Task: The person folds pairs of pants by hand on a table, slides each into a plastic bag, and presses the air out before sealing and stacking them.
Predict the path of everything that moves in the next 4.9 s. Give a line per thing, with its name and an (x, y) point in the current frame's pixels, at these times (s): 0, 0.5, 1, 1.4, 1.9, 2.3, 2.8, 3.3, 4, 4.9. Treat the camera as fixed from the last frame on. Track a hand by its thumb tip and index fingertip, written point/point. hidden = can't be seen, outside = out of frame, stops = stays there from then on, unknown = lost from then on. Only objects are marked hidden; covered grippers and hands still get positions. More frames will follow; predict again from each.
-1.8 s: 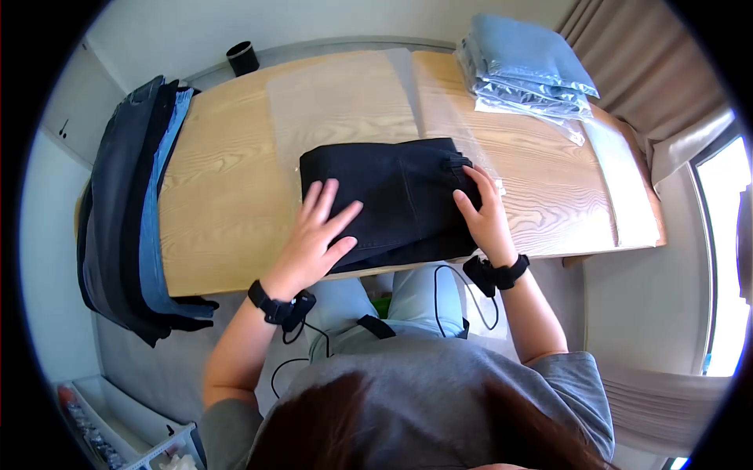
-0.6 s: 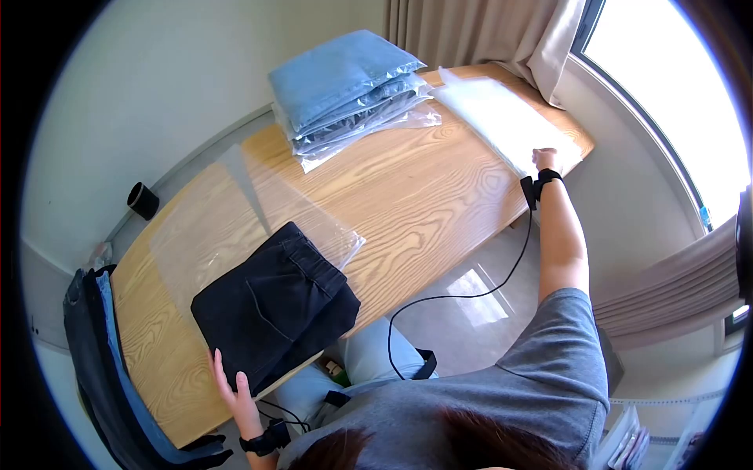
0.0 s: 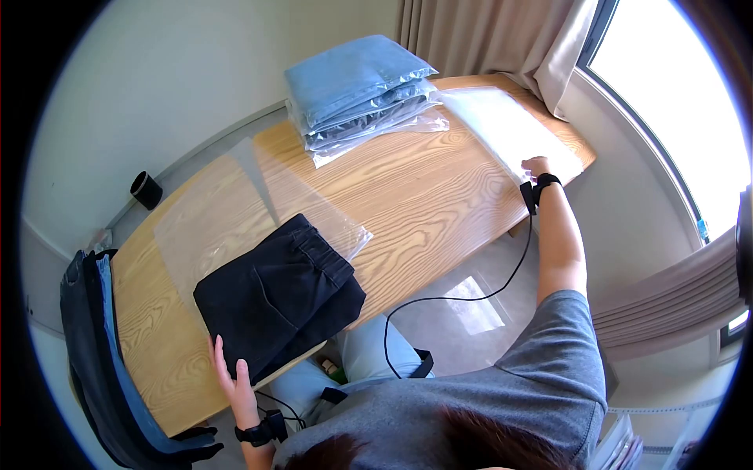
black folded pants: (280, 298) (280, 298) (280, 298) (280, 298) (280, 298) (280, 298) (279, 294) (274, 256) (220, 352) (228, 362)
clear plastic zip bag: (512, 132) (513, 129) (505, 84) (437, 32) (209, 316) (231, 319) (195, 335) (187, 341) (145, 372) (145, 372)
left hand: (239, 358)/(219, 335) (241, 356)/(220, 333) (242, 356)/(220, 336) (241, 356)/(219, 334) (165, 361)/(160, 332) (198, 336)/(184, 306) (147, 354)/(127, 329) (153, 369)/(137, 351) (197, 418)/(194, 407) (203, 417)/(201, 408)
right hand: (520, 158)/(523, 160) (549, 125)/(547, 120) (546, 50)/(546, 40) outside (197, 368)/(191, 362) (258, 307)/(247, 286) (307, 275)/(329, 261) (330, 235)/(318, 197) (215, 320)/(210, 310) (219, 390)/(198, 375)

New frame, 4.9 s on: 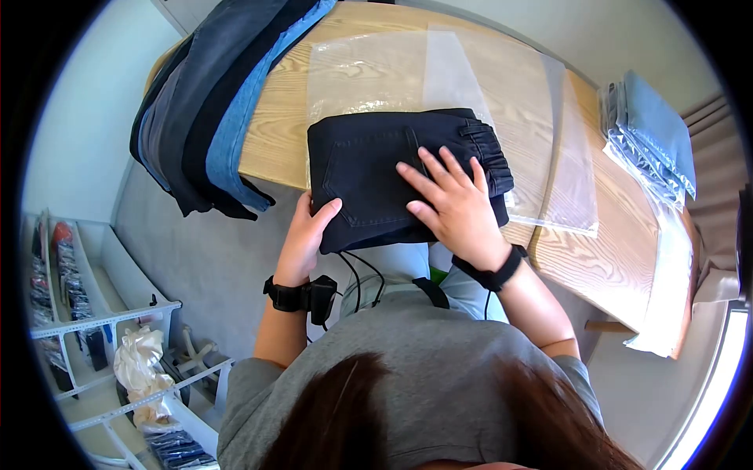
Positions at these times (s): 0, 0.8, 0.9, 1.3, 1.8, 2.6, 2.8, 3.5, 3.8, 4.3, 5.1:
black folded pants: (406, 179) (434, 165) (435, 164) (439, 163) (451, 157) (521, 161) (584, 183) (594, 208) (591, 214) (595, 223) (561, 207)
clear plastic zip bag: (391, 92) (391, 92) (391, 92) (391, 92) (391, 92) (391, 92) (385, 139) (400, 137) (402, 139) (407, 138) (411, 135)
left hand: (337, 197)/(329, 185) (420, 227)/(427, 148) (417, 228)/(425, 149) (431, 227)/(434, 146) (449, 228)/(475, 170) (376, 235)/(376, 204) (340, 227)/(340, 208) (350, 215)/(350, 205) (418, 244)/(440, 216) (444, 241)/(456, 206) (339, 185)/(371, 152)
right hand: (416, 199)/(411, 165) (467, 183)/(465, 156) (482, 176)/(495, 147) (475, 178)/(508, 136) (506, 155)/(482, 166) (547, 201)/(547, 180) (608, 235)/(600, 208) (616, 265)/(604, 240) (613, 267)/(602, 242) (612, 275)/(604, 250) (568, 275)/(586, 237)

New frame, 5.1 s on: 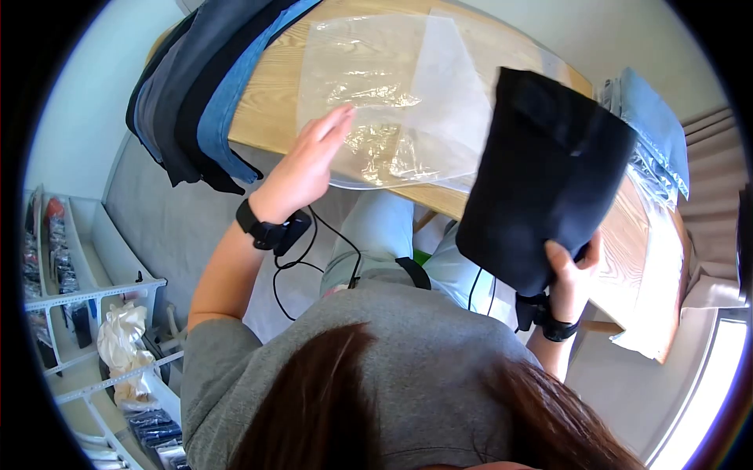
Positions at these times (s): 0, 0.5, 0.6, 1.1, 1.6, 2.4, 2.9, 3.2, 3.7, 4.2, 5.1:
black folded pants: (545, 180) (448, 190) (446, 184) (456, 171) (424, 96) (391, 112) (386, 116) (384, 112) (382, 103) (356, 5) (462, 12)
clear plastic zip bag: (394, 100) (402, 68) (404, 64) (401, 66) (409, 71) (398, 96) (385, 102) (381, 101) (379, 94) outside outside
left hand: (321, 147)/(354, 115) (350, 134)/(393, 68) (350, 137)/(394, 65) (374, 137)/(421, 76) (415, 153)/(484, 118) (359, 189)/(413, 167) (341, 212)/(339, 203) (342, 205)/(325, 203) (305, 148)/(294, 163) unknown
right hand: (550, 244)/(571, 210) (479, 229)/(492, 196) (478, 227)/(492, 192) (473, 204)/(489, 169) (443, 119)/(454, 114) (449, 110)/(454, 93) (376, 172)/(362, 123) (431, 187)/(427, 152) (497, 102)/(498, 114) unknown

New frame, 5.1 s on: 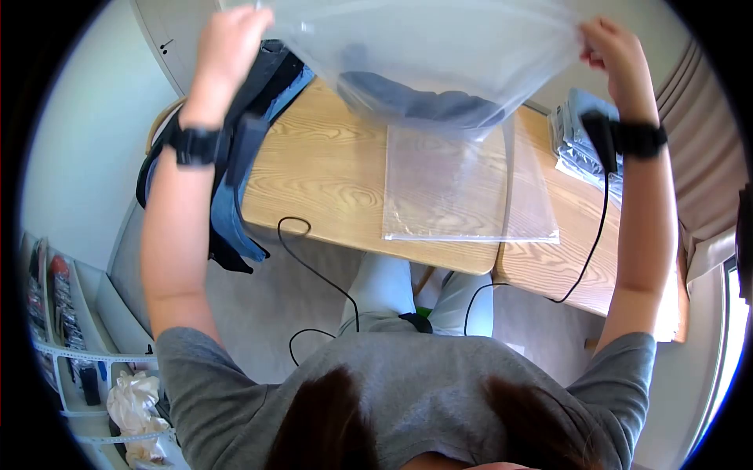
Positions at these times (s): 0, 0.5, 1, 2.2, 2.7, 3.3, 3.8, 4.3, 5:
black folded pants: (418, 94) (415, 164) (419, 166) (434, 163) (428, 189) (438, 200) (436, 199) (437, 208) (445, 213)
clear plastic zip bag: (418, 59) (409, 219) (409, 218) (442, 126) (434, 190) (437, 232) (438, 201) (439, 207) (449, 210)
left hand: (260, 10)/(251, 33) (303, 271)/(295, 256) (332, 211)/(341, 171) (356, 12)/(373, 30) (353, 164)/(369, 161) (363, 254)/(379, 239) (342, 193)/(360, 220) (350, 201)/(351, 220) (345, 200)/(349, 218)
right hand: (582, 21)/(584, 37) (540, 279)/(527, 247) (492, 234)/(478, 203) (563, 58)/(543, 62) (545, 184)/(539, 179) (509, 268)/(497, 254) (532, 235)/(516, 236) (526, 228)/(513, 246) (533, 252)/(524, 259)

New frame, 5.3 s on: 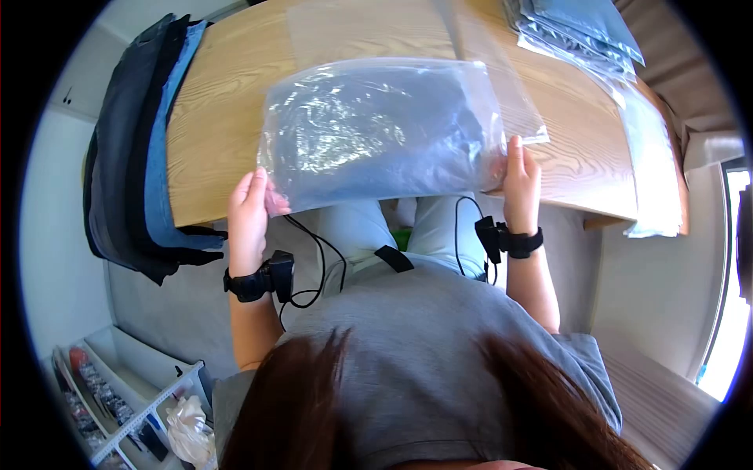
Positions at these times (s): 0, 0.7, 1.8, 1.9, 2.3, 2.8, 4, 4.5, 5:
black folded pants: (379, 135) (369, 132) (371, 129) (371, 131) (370, 126) (364, 127) (367, 127) (381, 103) (356, 34)
clear plastic zip bag: (381, 133) (373, 130) (375, 129) (375, 130) (372, 125) (368, 125) (370, 125) (382, 99) (357, 34)
right hand: (514, 136)/(497, 152) (394, 169)/(385, 138) (382, 143)/(381, 115) (384, 143)/(383, 113) (414, 142)/(418, 108) (412, 140)/(413, 109) (436, 142)/(437, 110) (524, 92)/(503, 70) (451, 40)/(454, 14)

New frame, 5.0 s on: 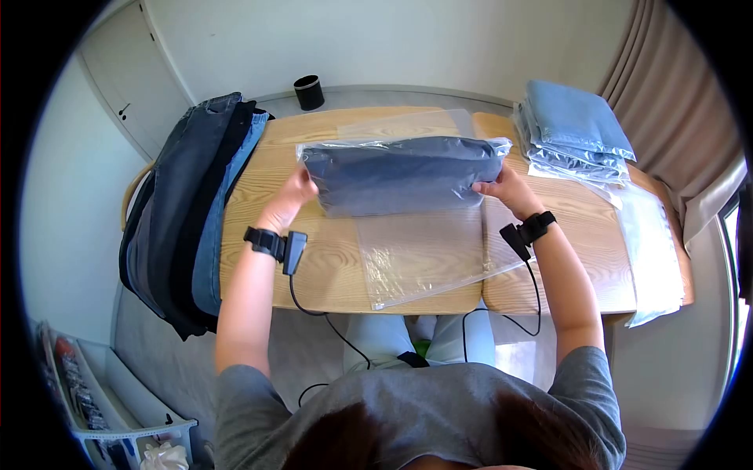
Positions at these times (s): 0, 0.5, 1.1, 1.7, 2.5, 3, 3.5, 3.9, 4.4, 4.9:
black folded pants: (402, 175) (400, 182) (390, 269) (394, 264) (397, 269) (401, 264) (416, 254) (524, 119) (576, 111) (583, 111)
clear plastic zip bag: (404, 175) (401, 182) (392, 269) (395, 264) (399, 269) (403, 264) (420, 255) (527, 121) (577, 111) (584, 111)
left hand: (316, 179)/(325, 156) (324, 194)/(322, 192) (349, 291)/(350, 249) unknown
right hand: (473, 184)/(476, 158) (478, 178)/(476, 185) (422, 289)/(414, 257) (394, 292)/(388, 263) (432, 319)/(406, 318) (429, 303)/(402, 311) (439, 252)/(424, 253) (581, 101)/(562, 97) (598, 119)/(593, 118) (601, 119)/(595, 118)

